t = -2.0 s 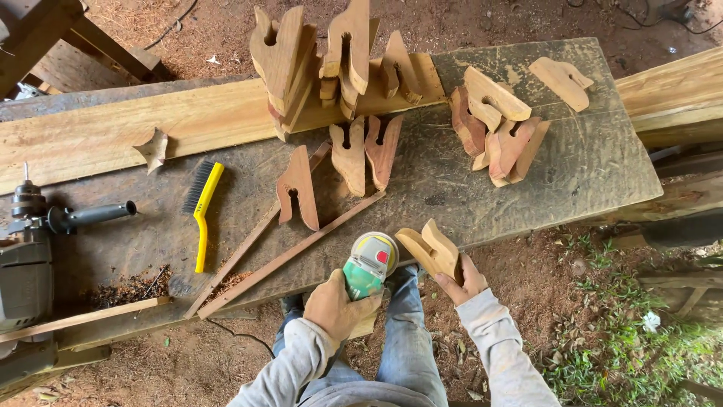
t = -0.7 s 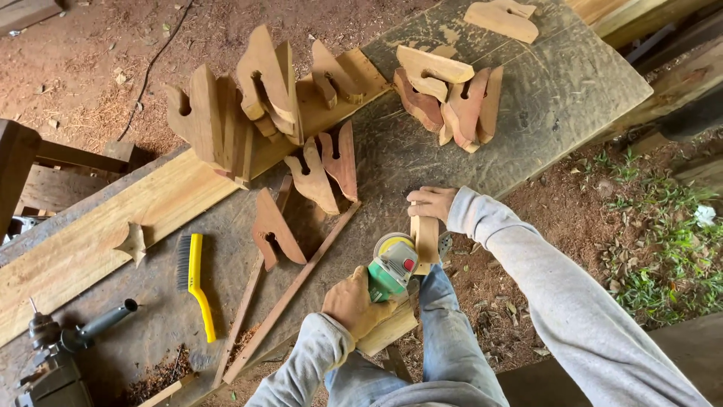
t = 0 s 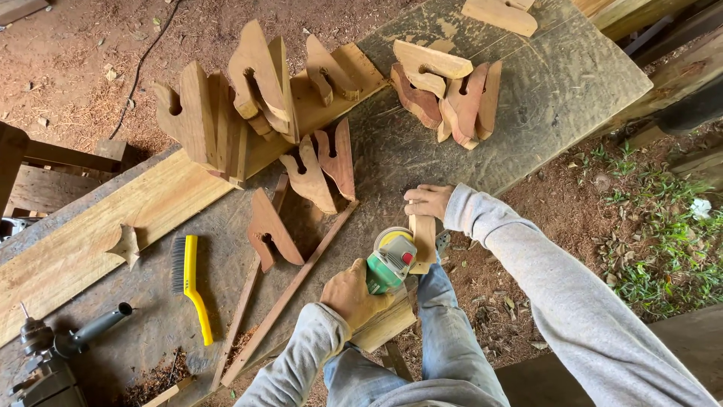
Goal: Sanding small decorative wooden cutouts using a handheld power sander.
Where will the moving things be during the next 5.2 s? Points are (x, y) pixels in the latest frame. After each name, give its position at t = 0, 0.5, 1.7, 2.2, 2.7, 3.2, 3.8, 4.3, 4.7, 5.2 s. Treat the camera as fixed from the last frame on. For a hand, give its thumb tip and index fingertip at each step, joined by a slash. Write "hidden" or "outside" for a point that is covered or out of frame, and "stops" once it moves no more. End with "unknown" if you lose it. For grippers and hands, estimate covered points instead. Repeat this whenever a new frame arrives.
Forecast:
green handheld power sander: (391, 262) (391, 263) (358, 272) (385, 262) (395, 257) (396, 258) (394, 250) (399, 245) (380, 242) (350, 326)
light slotted wooden cutout: (423, 239) (423, 238) (438, 238) (432, 243) (430, 242) (426, 240) (419, 246) (415, 243) (439, 253) (489, 300)
left hand: (388, 300)/(367, 277) (386, 301)/(366, 279) (371, 306)/(349, 296) (397, 298)/(366, 287) (406, 295)/(375, 281) (410, 295)/(379, 282) (416, 281)/(380, 279) (424, 275)/(384, 276) (405, 278)/(383, 264) (373, 357)/(360, 349)
right hand: (418, 214)/(407, 210) (417, 213)/(406, 209) (454, 268)/(465, 243) (437, 278)/(460, 261) (435, 276)/(455, 259) (424, 277)/(446, 262) (408, 286)/(431, 267) (403, 285)/(426, 267) (435, 290)/(444, 262) (488, 346)/(480, 302)

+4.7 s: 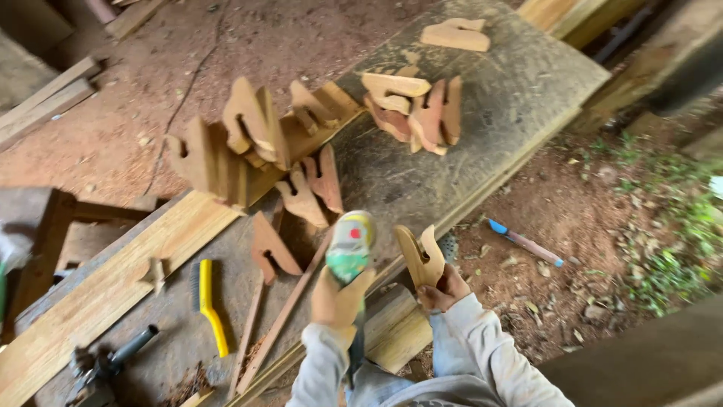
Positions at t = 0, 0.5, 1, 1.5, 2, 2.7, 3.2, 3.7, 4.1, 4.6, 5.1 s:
green handheld power sander: (350, 246) (334, 324) (342, 309) (352, 286) (357, 280) (359, 277) (327, 269) (314, 305) (336, 276) (360, 270) (361, 275)
light slotted wooden cutout: (420, 257) (454, 288) (412, 264) (397, 271) (395, 270) (392, 267) (405, 265) (411, 247) (386, 242) stops
left hand: (373, 274)/(357, 265) (355, 350)/(346, 346) (362, 337)/(347, 328) (372, 315)/(346, 315) (377, 308)/(349, 307) (381, 303)/(353, 304) (354, 295)/(330, 299) (336, 327)/(317, 336) (356, 306)/(331, 308) (377, 301)/(351, 296) (376, 306)/(349, 299)
right hand: (419, 291)/(427, 265) (457, 330)/(447, 291) (426, 272)/(408, 275) (411, 266)/(397, 300) (407, 265)/(396, 301) (399, 275)/(390, 298) (421, 269)/(412, 283) (428, 227)/(440, 222) (383, 195)/(385, 192) stops

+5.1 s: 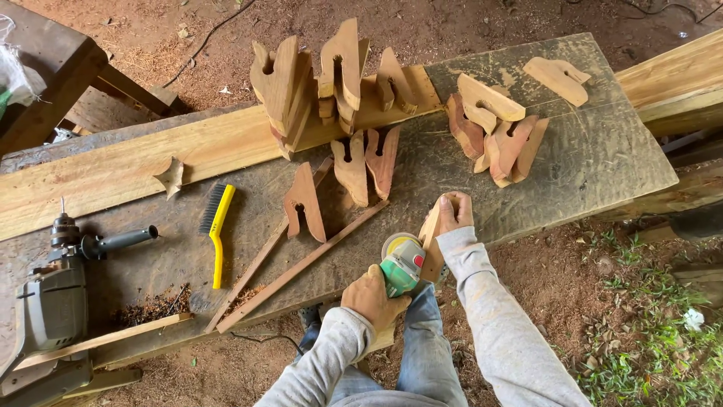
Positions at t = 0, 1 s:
green handheld power sander: (402, 266) (353, 300)
left hand: (407, 301)/(380, 284) (360, 330)/(334, 327)
right hand: (448, 196)/(450, 195) (455, 218)/(459, 221)

